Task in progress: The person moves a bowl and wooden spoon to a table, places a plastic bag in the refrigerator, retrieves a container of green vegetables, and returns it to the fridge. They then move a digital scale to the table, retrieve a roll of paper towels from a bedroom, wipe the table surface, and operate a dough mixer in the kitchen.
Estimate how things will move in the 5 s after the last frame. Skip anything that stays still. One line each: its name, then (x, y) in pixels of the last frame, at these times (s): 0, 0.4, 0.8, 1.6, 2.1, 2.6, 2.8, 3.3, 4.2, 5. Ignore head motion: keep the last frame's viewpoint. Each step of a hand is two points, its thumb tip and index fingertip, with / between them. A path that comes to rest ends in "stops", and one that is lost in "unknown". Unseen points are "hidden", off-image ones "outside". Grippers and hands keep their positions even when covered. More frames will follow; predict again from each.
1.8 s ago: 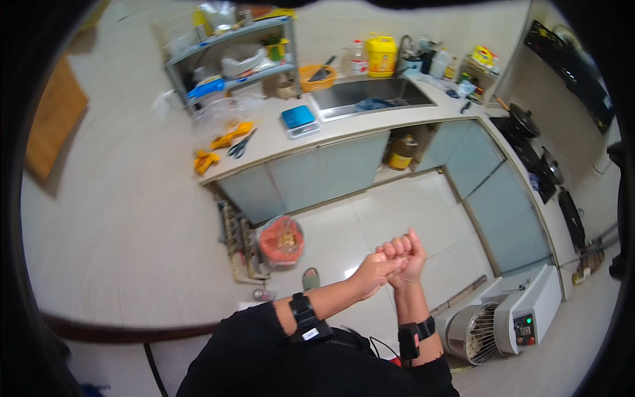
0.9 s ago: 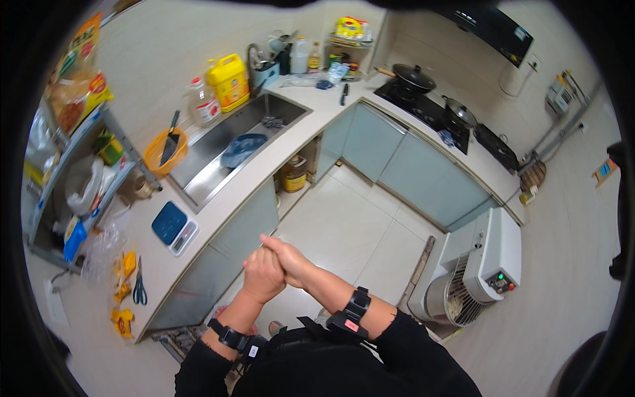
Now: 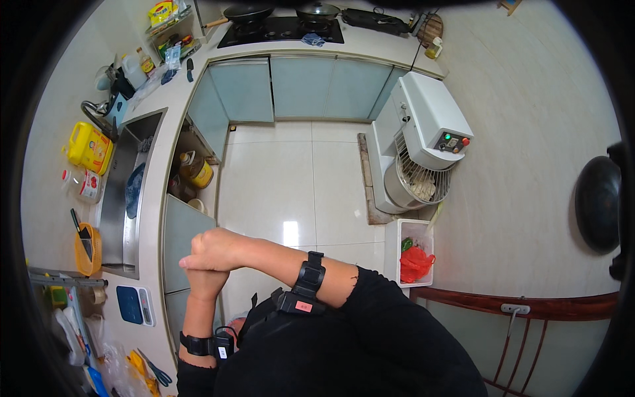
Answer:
left hand: (224, 250)/(215, 244) (210, 241)/(216, 248) (223, 226)/(239, 235) (205, 236)/(216, 240) (187, 251)/(199, 260) (183, 250)/(193, 254) (188, 259)/(186, 272) (140, 306)/(145, 305) (115, 299)/(116, 300) (129, 317)/(131, 325)
right hand: (182, 265)/(209, 259) (239, 163)/(237, 184) (243, 165)/(248, 194) (202, 194)/(211, 215) (176, 220)/(185, 238) (180, 205)/(193, 215) (192, 225)/(205, 215) (146, 239)/(156, 230) (100, 234)/(106, 237) (98, 237)/(102, 230)

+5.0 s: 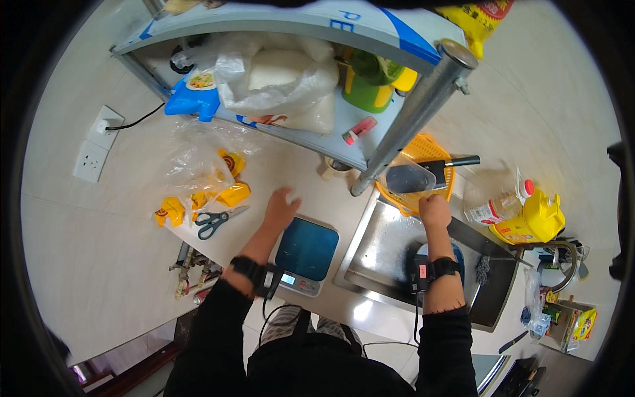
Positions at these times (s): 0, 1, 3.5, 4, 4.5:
digital scale with blue top: (305, 255) (306, 260) (322, 268) (425, 315) (494, 342)
clear plastic container: (409, 179) (293, 188) (290, 196) stops
left hand: (299, 201)/(289, 189) (294, 262)/(291, 252) (304, 243)/(307, 242) (408, 291)/(409, 286) (490, 326)/(489, 323)
right hand: (423, 196)/(428, 203) (316, 203)/(324, 210) unknown

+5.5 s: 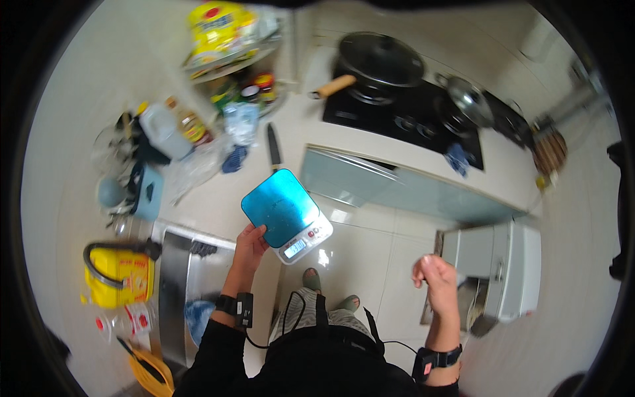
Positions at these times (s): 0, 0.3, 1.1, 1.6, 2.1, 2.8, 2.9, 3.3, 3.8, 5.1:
digital scale with blue top: (286, 214) (404, 281) outside outside outside hidden hidden outside outside outside
left hand: (263, 226)/(267, 219) (380, 274)/(386, 265) outside outside outside outside outside outside outside outside
right hand: (426, 259)/(420, 276) (448, 322)/(442, 321) outside outside outside outside outside outside outside outside

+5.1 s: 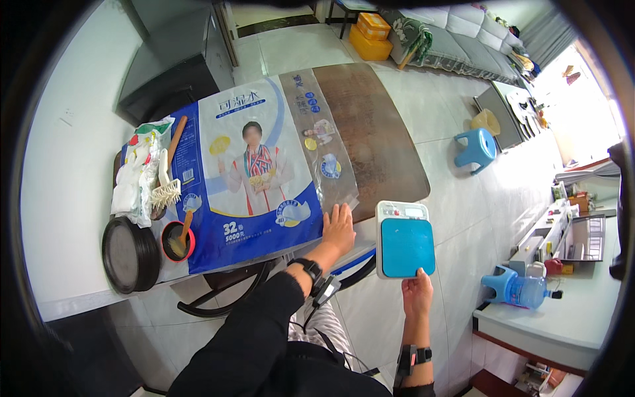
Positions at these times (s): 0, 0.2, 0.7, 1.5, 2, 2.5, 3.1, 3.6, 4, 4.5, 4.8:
digital scale with blue top: (405, 239) (399, 198) (382, 160) (380, 147) stops
blue and white printed plastic sheet: (260, 169) (255, 164) (206, 162) (219, 160) (200, 156) (147, 166) (134, 178) (154, 157) (145, 158) (143, 176) (136, 177)
red and black bowl with wooden brush: (178, 241) (178, 241) (174, 239) (169, 236) (179, 231) (160, 235) (139, 233) (118, 231) hidden hidden hidden
left hand: (353, 235)/(349, 209) (329, 216)/(312, 190) (187, 234)/(153, 227) (184, 250)/(189, 249) (186, 245)/(192, 242) (174, 251)/(179, 247) (144, 258)/(154, 260) (111, 165)/(124, 159) (112, 162)/(118, 144) (101, 212)/(102, 200) (101, 240)/(103, 230)
right hand: (421, 272)/(419, 271) (417, 224)/(414, 226) (402, 181)/(399, 181) (248, 195)/(244, 187) (202, 191)/(201, 185) (142, 225)/(137, 218) (129, 259)/(124, 252) (148, 235)/(138, 229) (142, 242)/(131, 231) (138, 264)/(133, 251) (151, 226)/(154, 225)

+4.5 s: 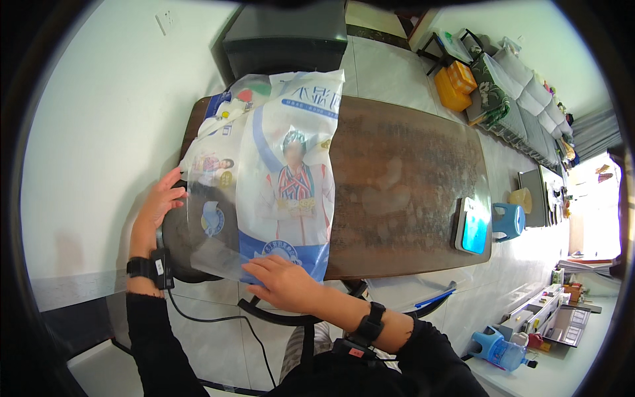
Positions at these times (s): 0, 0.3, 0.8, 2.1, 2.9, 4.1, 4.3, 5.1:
blue and white printed plastic sheet: (278, 179) (283, 184) (281, 178) (295, 172) (531, 314) stops
left hand: (181, 190)/(179, 170) (188, 237)/(190, 222) (268, 296)/(261, 300) (263, 302)/(270, 310) (343, 319)/(331, 323) (547, 244)/(541, 242) (553, 246)/(549, 246) (565, 224)/(563, 225)
right hand: (255, 287)/(250, 270) (299, 255)/(296, 251) (371, 116)/(371, 111) (367, 107)/(352, 111) (563, 318)/(563, 326) (565, 296)/(564, 292) (563, 292)/(561, 290) (577, 257)/(576, 264)

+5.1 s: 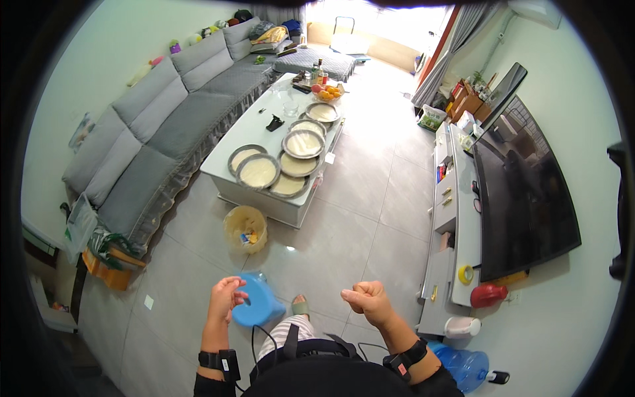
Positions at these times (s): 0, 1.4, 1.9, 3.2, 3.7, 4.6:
left hand: (237, 280)/(240, 278) (352, 108)/(351, 112) (381, 119)/(379, 123) (503, 327)/(503, 331) outside unknown
right hand: (347, 291)/(371, 302) (412, 109)/(410, 109) (433, 136)/(436, 136) (482, 390)/(473, 390) outside unknown

